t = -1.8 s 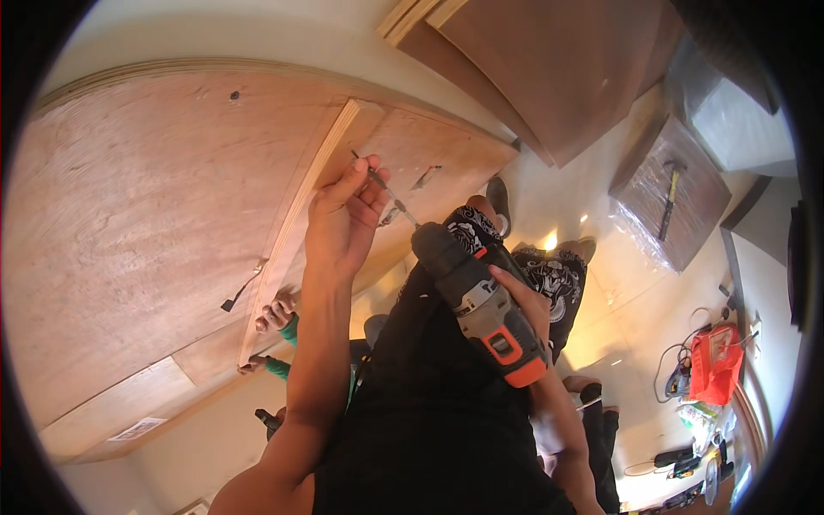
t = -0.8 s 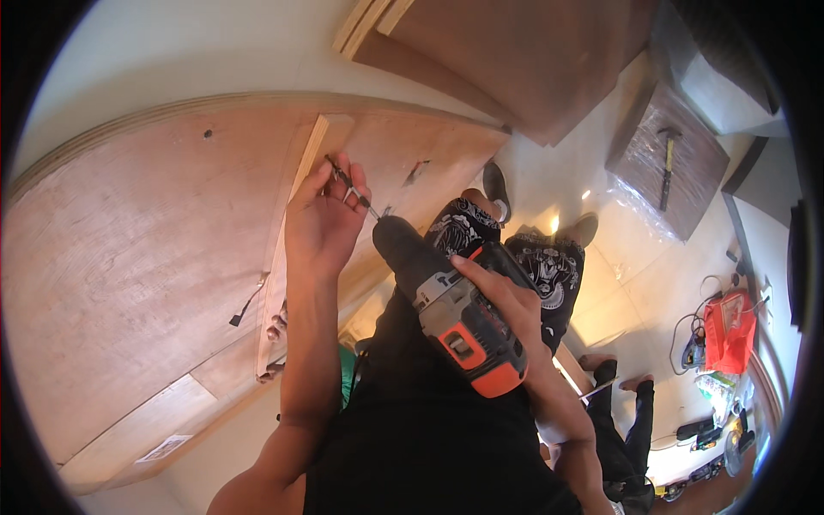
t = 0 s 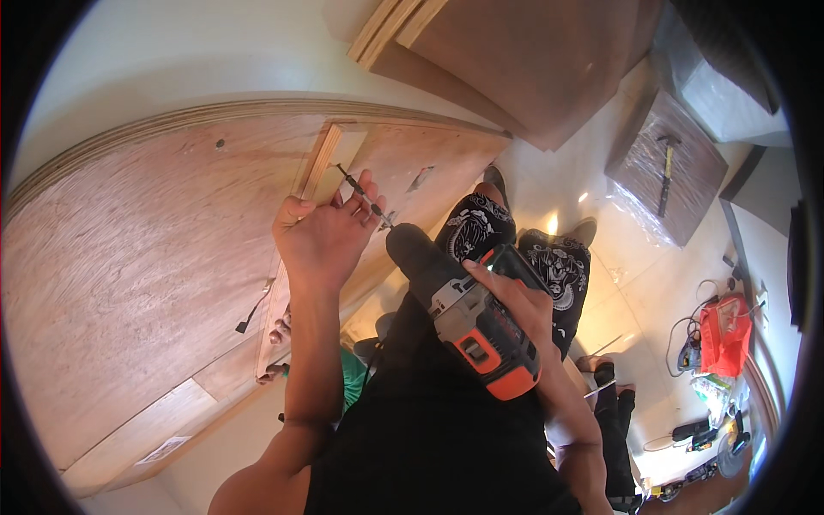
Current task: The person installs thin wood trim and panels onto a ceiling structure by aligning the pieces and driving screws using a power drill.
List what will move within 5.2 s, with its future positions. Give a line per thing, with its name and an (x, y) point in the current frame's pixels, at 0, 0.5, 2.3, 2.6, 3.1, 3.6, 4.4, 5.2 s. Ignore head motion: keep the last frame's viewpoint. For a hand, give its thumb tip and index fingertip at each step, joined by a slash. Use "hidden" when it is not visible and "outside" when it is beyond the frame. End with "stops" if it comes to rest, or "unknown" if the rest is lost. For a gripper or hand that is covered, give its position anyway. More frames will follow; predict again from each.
orange and black cordless drill: (462, 310) (462, 305) (454, 295) (457, 294) (465, 291) (469, 307) (503, 299) (528, 288)
long plywood trim strip: (283, 264) (283, 271) (304, 245) stops
small black screw: (340, 169) (338, 171) hidden hidden hidden (352, 163) (375, 229) hidden
left hand: (305, 203)/(341, 170) (300, 216)/(339, 184) (361, 203)/(366, 185) (376, 235)/(412, 194) (442, 282)/(454, 214) (341, 166)/(370, 160) (358, 206)/(366, 223) (316, 186)/(330, 188)
right hand: (470, 319)/(470, 261) (469, 309)/(466, 256) (463, 303)/(469, 253) (468, 299)/(474, 250) (467, 299)/(476, 253) (475, 313)/(482, 267) (509, 304)/(515, 257) (532, 293)/(546, 237)

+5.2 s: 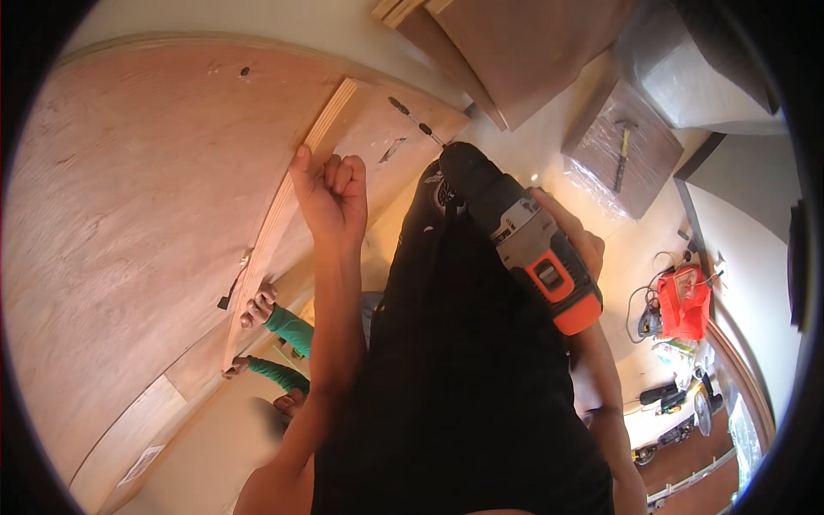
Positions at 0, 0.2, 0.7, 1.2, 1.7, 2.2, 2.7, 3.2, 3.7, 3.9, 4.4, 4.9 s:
orange and black cordless drill: (521, 236) (537, 218) (517, 220) (490, 210) (480, 221) (483, 220) (482, 218) (487, 216) (488, 216) (492, 214) (518, 222) (552, 226)
left hand: (301, 145)/(314, 148) (297, 143)/(313, 152) (294, 148)/(318, 145) (293, 156)/(327, 145) (304, 145)/(337, 142) (306, 138)/(328, 161) (308, 138)/(326, 162) (387, 201)/(394, 180) (345, 159)/(357, 151) (350, 132)/(361, 125) (350, 118)/(355, 116) (353, 109)/(362, 108)
right hand: (524, 241)/(537, 188) (537, 228)/(548, 176) (522, 234)/(529, 173) (497, 230)/(499, 164) (485, 239)/(489, 175) (484, 239)/(493, 176) (487, 241)/(494, 174) (486, 233)/(494, 171) (481, 233)/(491, 173) (484, 232)/(491, 172) (498, 250)/(525, 188) (523, 270)/(533, 242)

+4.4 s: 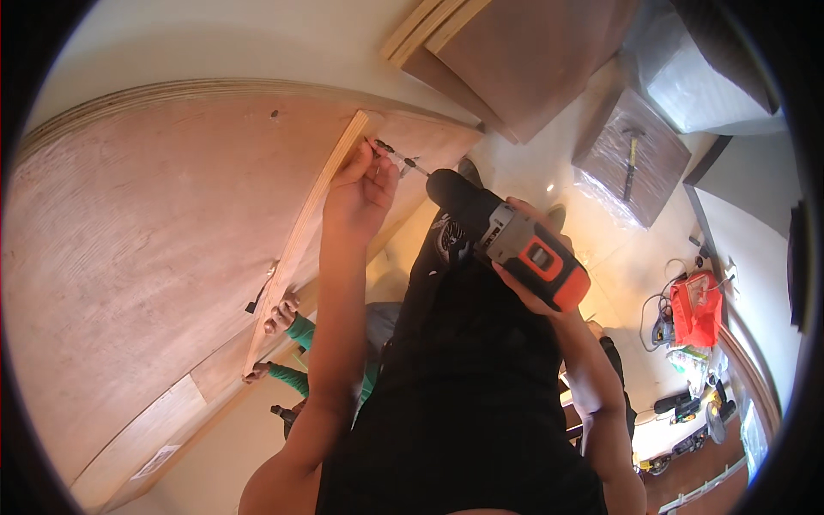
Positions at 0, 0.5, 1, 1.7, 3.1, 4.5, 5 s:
orange and black cordless drill: (511, 237) (545, 239) (521, 248) (501, 250) (496, 256) (494, 243) (498, 269)
left hand: (363, 146)/(368, 144) (366, 138)/(374, 137) (364, 143)/(369, 141) (359, 141)/(366, 140) (361, 145)/(364, 141) (327, 149)/(345, 140) (325, 161)/(342, 147)
right hand: (494, 262)/(516, 206) (519, 280)/(528, 254) (506, 280)/(510, 262) (490, 280)/(501, 239) (489, 280)/(503, 223) (489, 264)/(497, 210) (496, 273)/(501, 224)

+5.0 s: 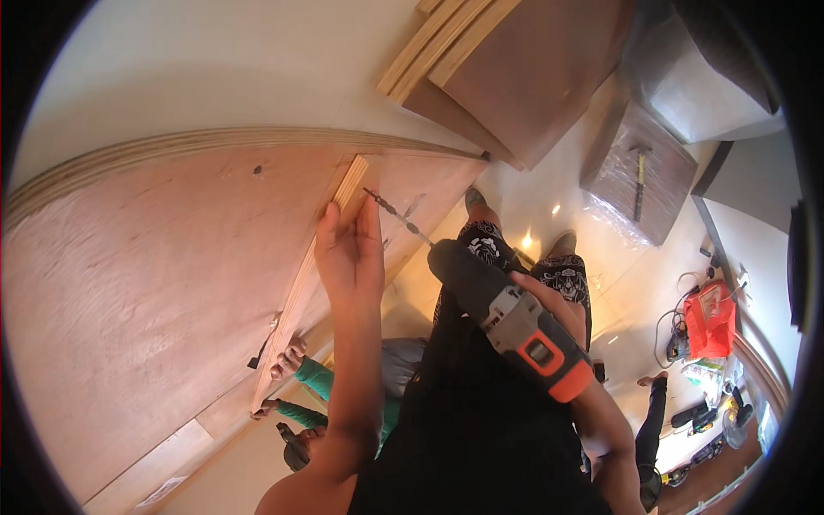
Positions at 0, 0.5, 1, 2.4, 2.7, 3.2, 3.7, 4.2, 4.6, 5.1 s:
orange and black cordless drill: (515, 322) (513, 330) (518, 331) (510, 339) (515, 316) (569, 321) (553, 314) (576, 251) (579, 244) (554, 286)
long plywood trim strip: (303, 286) (301, 286) (299, 287) (304, 283) (301, 281) (311, 273) (308, 275) (283, 317) (275, 346) (293, 288)
small black screw: (368, 192) (365, 194) (367, 199) (366, 206) (365, 198) (405, 190) (397, 196) (416, 152) (400, 147) (394, 166)
left hand: (324, 207)/(342, 189) (320, 214)/(341, 192) (324, 220)/(340, 198) (318, 222)/(349, 198) (319, 222)/(339, 195) (328, 223)/(351, 198) (327, 224)/(347, 201) (339, 202)/(356, 188) (341, 194)/(358, 187) (328, 204)/(352, 199)
right hand: (513, 326)/(518, 274) (510, 339)/(516, 280) (515, 345)/(523, 280) (518, 342)/(512, 280) (516, 334)/(510, 269) (555, 304)/(552, 288) (542, 317)/(544, 266) (560, 295)/(553, 263) (557, 281)/(548, 246) (539, 315)/(537, 261)

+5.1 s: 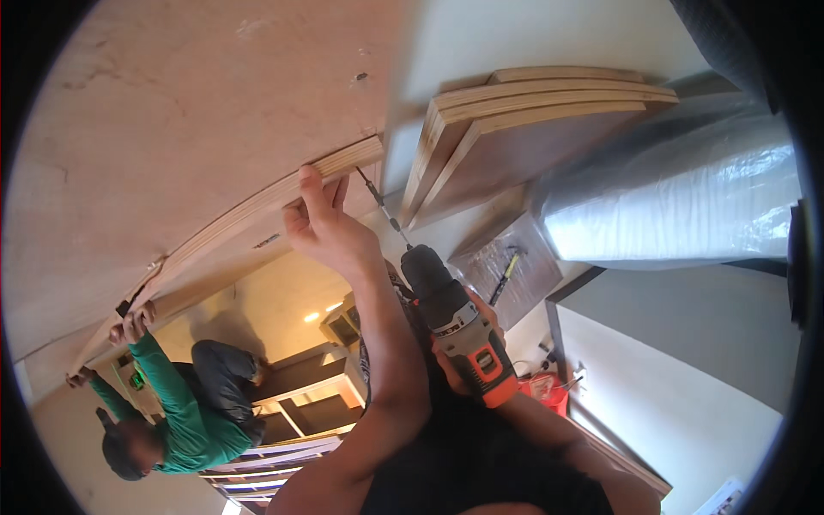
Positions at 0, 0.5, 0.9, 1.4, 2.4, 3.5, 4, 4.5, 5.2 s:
orange and black cordless drill: (457, 328) (444, 339) (438, 346) (436, 346) (435, 345) (431, 342) (436, 341) (438, 342) (431, 323)
long plywood trim strip: (212, 238) (220, 232) (233, 223) (220, 233) (221, 233) (206, 242) (217, 237) stops
small black screw: (360, 174) (344, 184) (341, 184) (334, 187) (340, 183) (342, 180) (336, 184) (337, 186) hidden
left hand: (300, 171)/(316, 180) (288, 180)/(304, 186) (288, 185)/(302, 181) (275, 194)/(291, 184) (289, 181)/(305, 174) (288, 181)/(308, 179) (438, 294)/(425, 270) (459, 323)/(428, 283) (446, 304)/(420, 263)
right hand: (435, 350)/(451, 304) (425, 351)/(455, 296) (429, 355)/(446, 300) (432, 355)/(446, 300) (426, 349)/(442, 300) (413, 346)/(442, 299) (424, 348)/(438, 302) (430, 343)/(442, 300) (427, 319)/(437, 277)

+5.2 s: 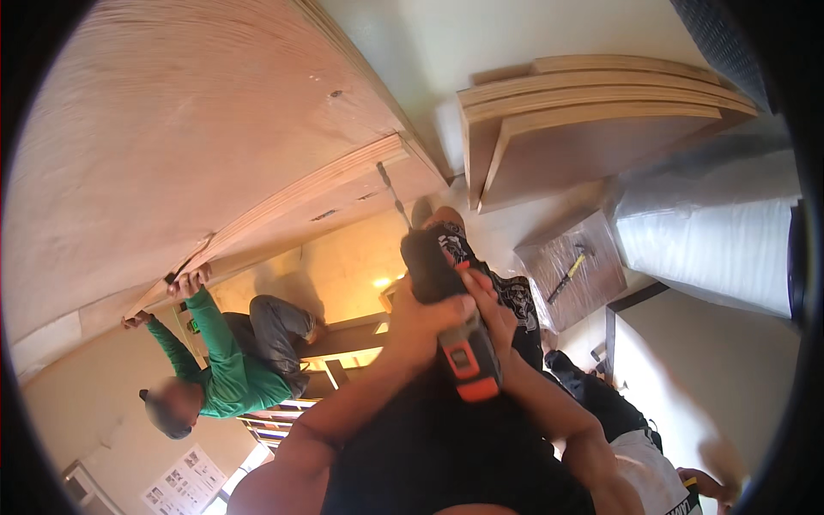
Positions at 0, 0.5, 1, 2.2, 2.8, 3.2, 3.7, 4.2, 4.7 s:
orange and black cordless drill: (453, 319) (430, 297) (435, 300) (545, 285) (512, 205) (384, 247) (372, 225) (349, 268) (361, 331)
long plywood trim strip: (255, 219) (255, 219) (217, 241) (212, 227) (184, 245) (184, 245) hidden hidden hidden
left hand: (467, 304)/(454, 255) (315, 176)/(336, 175) (310, 158)/(323, 151) (377, 116)/(384, 111) (395, 327)/(399, 324) (423, 325)/(426, 321) (427, 278)/(434, 282) (427, 272)/(436, 274) (408, 273)/(409, 268)
right hand: (454, 313)/(467, 273) (425, 310)/(456, 256) (422, 316)/(456, 259) (538, 294)/(537, 260) (519, 220)/(511, 206) (404, 257)/(385, 245) (369, 229)/(356, 215) (357, 263)/(332, 273) (366, 325)/(350, 339)

